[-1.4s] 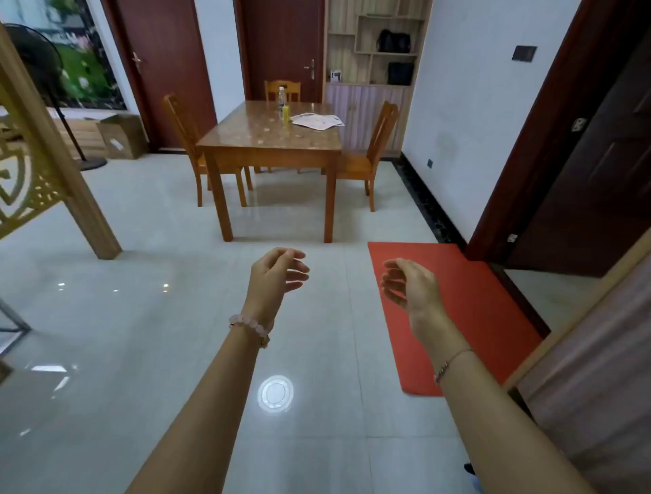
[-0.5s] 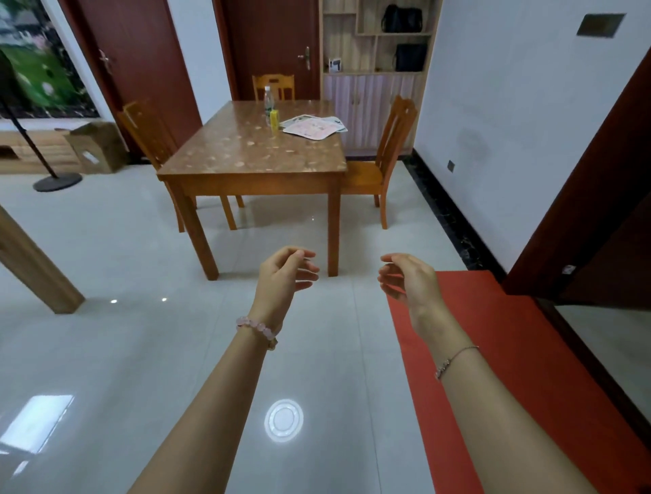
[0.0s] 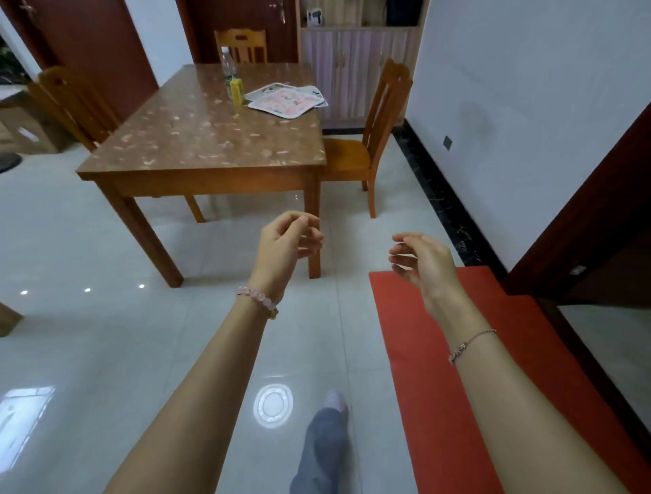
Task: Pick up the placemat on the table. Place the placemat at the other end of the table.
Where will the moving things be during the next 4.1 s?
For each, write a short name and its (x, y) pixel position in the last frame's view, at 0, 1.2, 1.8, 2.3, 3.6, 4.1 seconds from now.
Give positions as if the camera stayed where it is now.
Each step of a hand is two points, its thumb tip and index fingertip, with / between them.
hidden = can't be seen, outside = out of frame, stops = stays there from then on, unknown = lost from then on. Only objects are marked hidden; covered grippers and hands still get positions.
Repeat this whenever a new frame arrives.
pink floral placemat: (285, 103) (285, 103) (285, 103) (285, 103) (290, 92) (323, 66)
left hand: (304, 215)/(321, 223) (358, 72)/(366, 72) (322, 63)/(328, 61) (288, 75)/(292, 73) (274, 92)/(277, 88) (299, 64)/(301, 63)
right hand: (404, 242)/(391, 239) (396, 81)/(390, 79) (355, 64)/(350, 64) (312, 70)/(309, 69) (306, 86)/(305, 85) (348, 61)/(347, 60)

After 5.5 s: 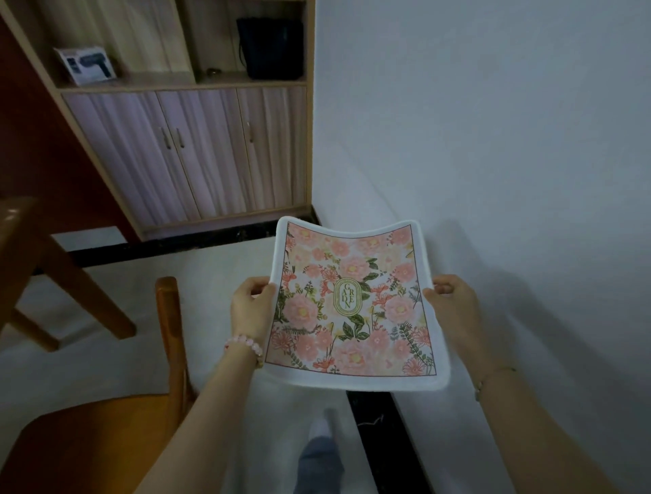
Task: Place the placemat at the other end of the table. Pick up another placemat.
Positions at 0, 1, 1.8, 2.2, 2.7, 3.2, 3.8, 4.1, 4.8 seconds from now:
pink floral placemat: (348, 298) (149, 182) outside outside outside outside outside stops
left hand: (272, 283)/(275, 281) (88, 159)/(88, 159) outside outside outside outside outside outside outside
right hand: (428, 289)/(429, 280) (185, 135)/(182, 131) outside outside outside outside outside outside outside

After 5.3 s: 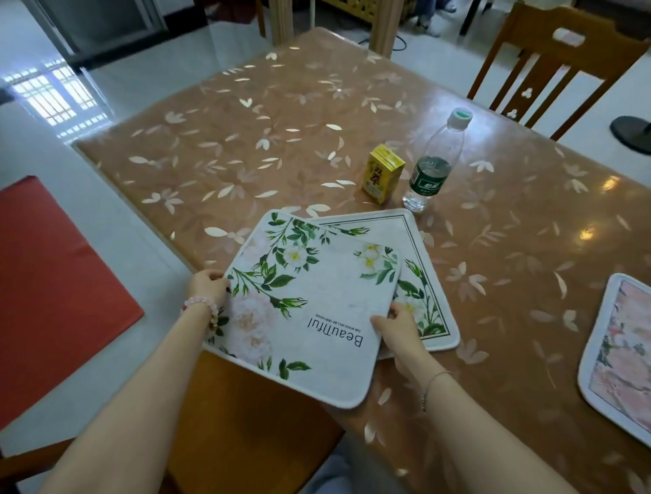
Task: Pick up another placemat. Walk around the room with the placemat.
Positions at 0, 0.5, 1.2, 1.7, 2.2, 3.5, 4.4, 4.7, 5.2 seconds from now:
white borderless placemat with flowers and leaves: (305, 300) (313, 329) outside outside hidden outside (41, 43) (121, 6) outside
left hand: (226, 280)/(224, 274) (223, 328)/(221, 328) outside unknown
right hand: (374, 319)/(373, 307) (407, 339)/(399, 320) outside outside unknown

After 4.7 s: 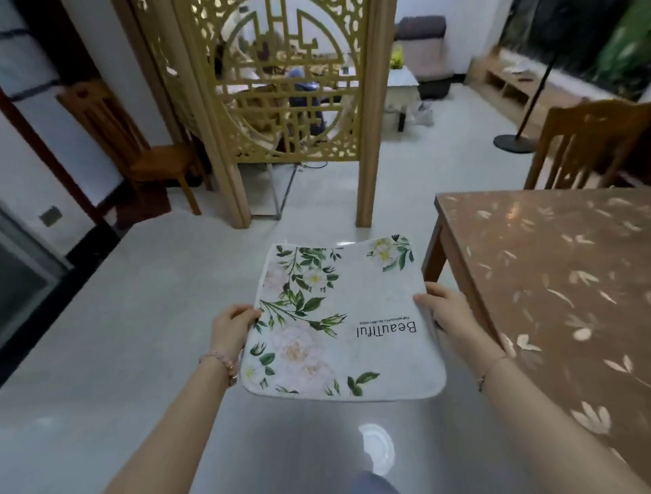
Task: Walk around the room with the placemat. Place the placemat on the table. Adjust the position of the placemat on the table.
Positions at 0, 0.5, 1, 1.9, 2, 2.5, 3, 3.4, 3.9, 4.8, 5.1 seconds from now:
white borderless placemat with flowers and leaves: (341, 317) (381, 207) (445, 177) (619, 207) (648, 218) outside outside stops
left hand: (261, 312)/(260, 310) (336, 177)/(335, 175) (417, 139)/(417, 138) (618, 150)/(619, 148) (648, 160)/(650, 156) outside outside (629, 124)/(620, 123) (549, 140)/(538, 134) (479, 318)/(462, 308) outside
right hand: (419, 303)/(409, 293) (427, 194)/(426, 192) (483, 166)/(485, 164) (637, 197)/(646, 195) outside outside outside (590, 158)/(585, 150) (491, 157)/(492, 149) (354, 315)/(364, 312) outside

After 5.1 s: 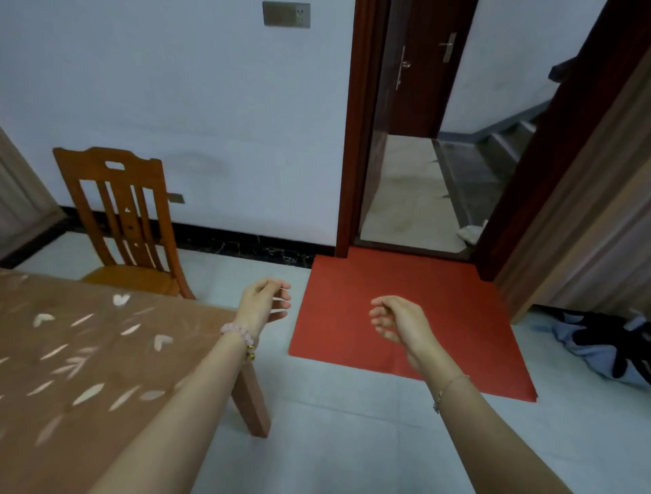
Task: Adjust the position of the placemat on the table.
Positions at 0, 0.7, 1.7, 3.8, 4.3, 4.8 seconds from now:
left hand: (277, 284)/(290, 289) (209, 201)/(220, 198) outside outside outside outside
right hand: (382, 303)/(370, 304) (267, 173)/(264, 175) outside outside outside outside

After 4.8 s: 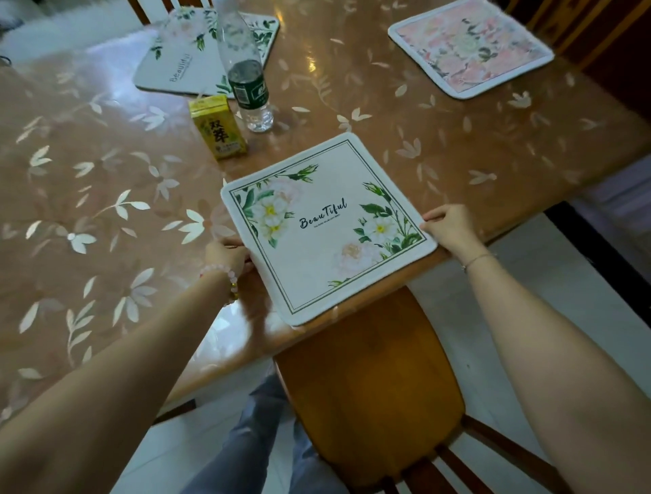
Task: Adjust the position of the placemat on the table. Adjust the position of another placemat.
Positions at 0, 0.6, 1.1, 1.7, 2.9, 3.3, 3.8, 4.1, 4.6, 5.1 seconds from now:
white floral placemat with green line border: (324, 219) (326, 223) (320, 226) (335, 233) stops
left hand: (247, 254)/(249, 247) (244, 253)/(246, 247) (240, 255)/(240, 250) (246, 237)/(253, 235) outside unknown

